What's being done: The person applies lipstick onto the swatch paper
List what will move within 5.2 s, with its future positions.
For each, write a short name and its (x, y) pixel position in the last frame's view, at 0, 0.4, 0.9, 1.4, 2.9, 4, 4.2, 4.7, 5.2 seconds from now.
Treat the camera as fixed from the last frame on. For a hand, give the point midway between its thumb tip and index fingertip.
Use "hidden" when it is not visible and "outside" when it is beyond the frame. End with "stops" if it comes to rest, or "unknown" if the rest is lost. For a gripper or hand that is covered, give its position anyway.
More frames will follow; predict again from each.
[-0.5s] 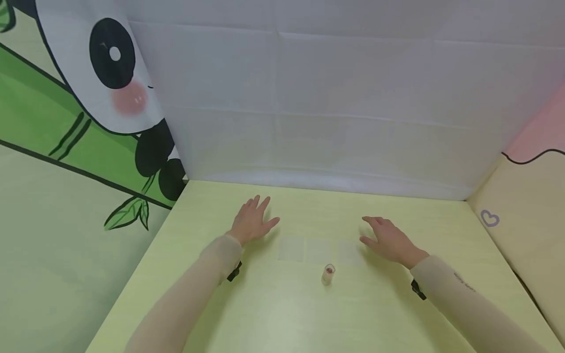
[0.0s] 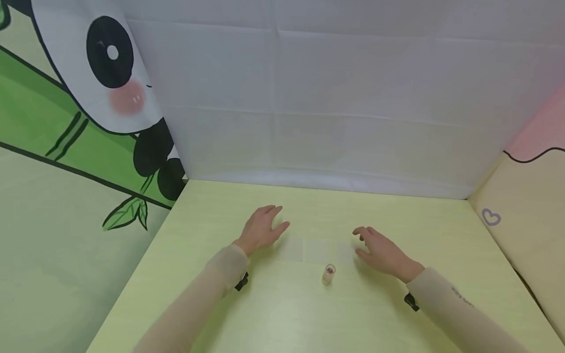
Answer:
left hand: (277, 214) (287, 223) (296, 234) (308, 243) (324, 271) (318, 268) stops
right hand: (346, 242) (336, 254) (328, 270) (321, 276) (317, 278) (319, 278) (320, 277) stops

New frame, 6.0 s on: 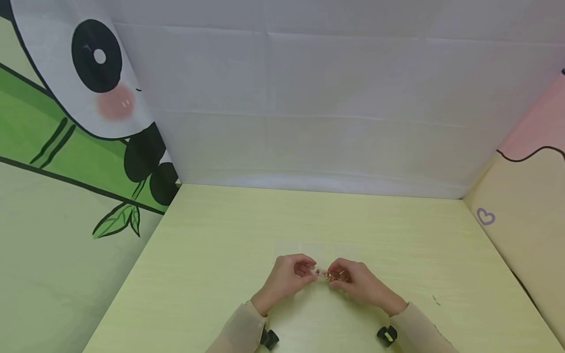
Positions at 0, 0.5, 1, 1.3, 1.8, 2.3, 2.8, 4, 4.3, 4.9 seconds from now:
clear lipstick cap: (315, 272) (313, 270) (311, 269) (310, 268) (310, 268) (309, 270) (308, 268) (308, 269) (306, 274) (306, 278)
left hand: (308, 270) (306, 269) (303, 268) (301, 267) (300, 268) (298, 270) (298, 267) (301, 274) (300, 277) (300, 281)

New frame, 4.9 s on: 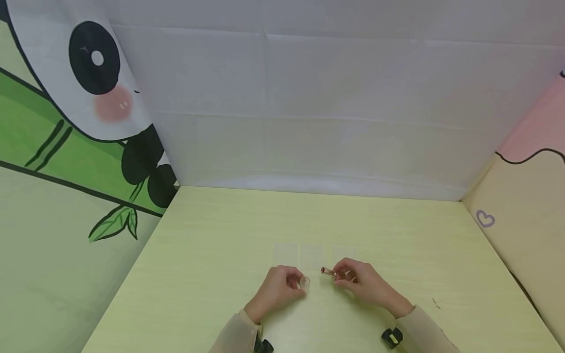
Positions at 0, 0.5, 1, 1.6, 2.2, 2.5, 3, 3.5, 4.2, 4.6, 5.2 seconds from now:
red lipstick in gold tube: (335, 276) (335, 275) (334, 275) (335, 274) (335, 274) (335, 273) (331, 274) (328, 268) (327, 263) (325, 263) (322, 266)
left hand: (298, 287) (298, 288) (298, 289) (299, 289) (301, 291) (302, 291) (304, 291) (304, 275) (312, 261) (310, 261) (307, 264)
right hand: (326, 276) (326, 277) (325, 276) (326, 276) (325, 275) (325, 276) (323, 276) (318, 270) (316, 264) (315, 264) (312, 267)

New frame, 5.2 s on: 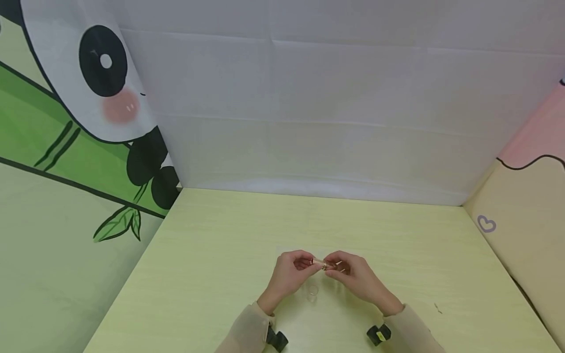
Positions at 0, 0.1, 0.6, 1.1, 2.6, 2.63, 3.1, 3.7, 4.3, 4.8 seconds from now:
red lipstick in gold tube: (326, 266) (326, 266) (323, 265) (323, 266) (321, 266) (322, 266) (320, 269) (316, 273) (321, 265) (325, 259)
left hand: (311, 263) (310, 263) (309, 262) (309, 263) (307, 264) (307, 264) (306, 266) (302, 269) (307, 264) (311, 256)

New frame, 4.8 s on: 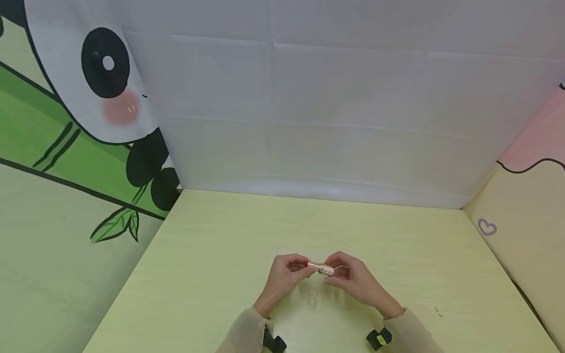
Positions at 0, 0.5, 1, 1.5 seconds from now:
red lipstick in gold tube: (321, 269) (314, 278) (311, 283) (317, 284)
left hand: (307, 265) (300, 276) (297, 280) (302, 282)
right hand: (316, 272) (309, 282) (306, 285) (314, 286)

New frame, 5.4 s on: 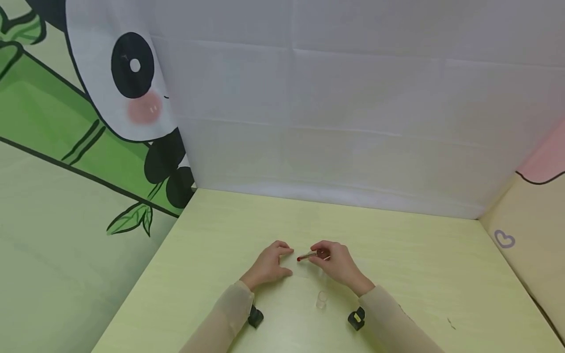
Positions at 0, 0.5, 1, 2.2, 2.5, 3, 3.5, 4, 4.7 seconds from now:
red lipstick in gold tube: (312, 255) (305, 263) (301, 265) (307, 265) (302, 273) (300, 270) (307, 269) (321, 265) (327, 275)
left hand: (286, 260) (278, 266) (275, 268) (283, 264) (278, 268) (275, 270) (278, 268) (284, 265) (295, 275)
right hand: (302, 254) (294, 260) (290, 263) (297, 265) (292, 273) (292, 268) (299, 267) (312, 264) (318, 273)

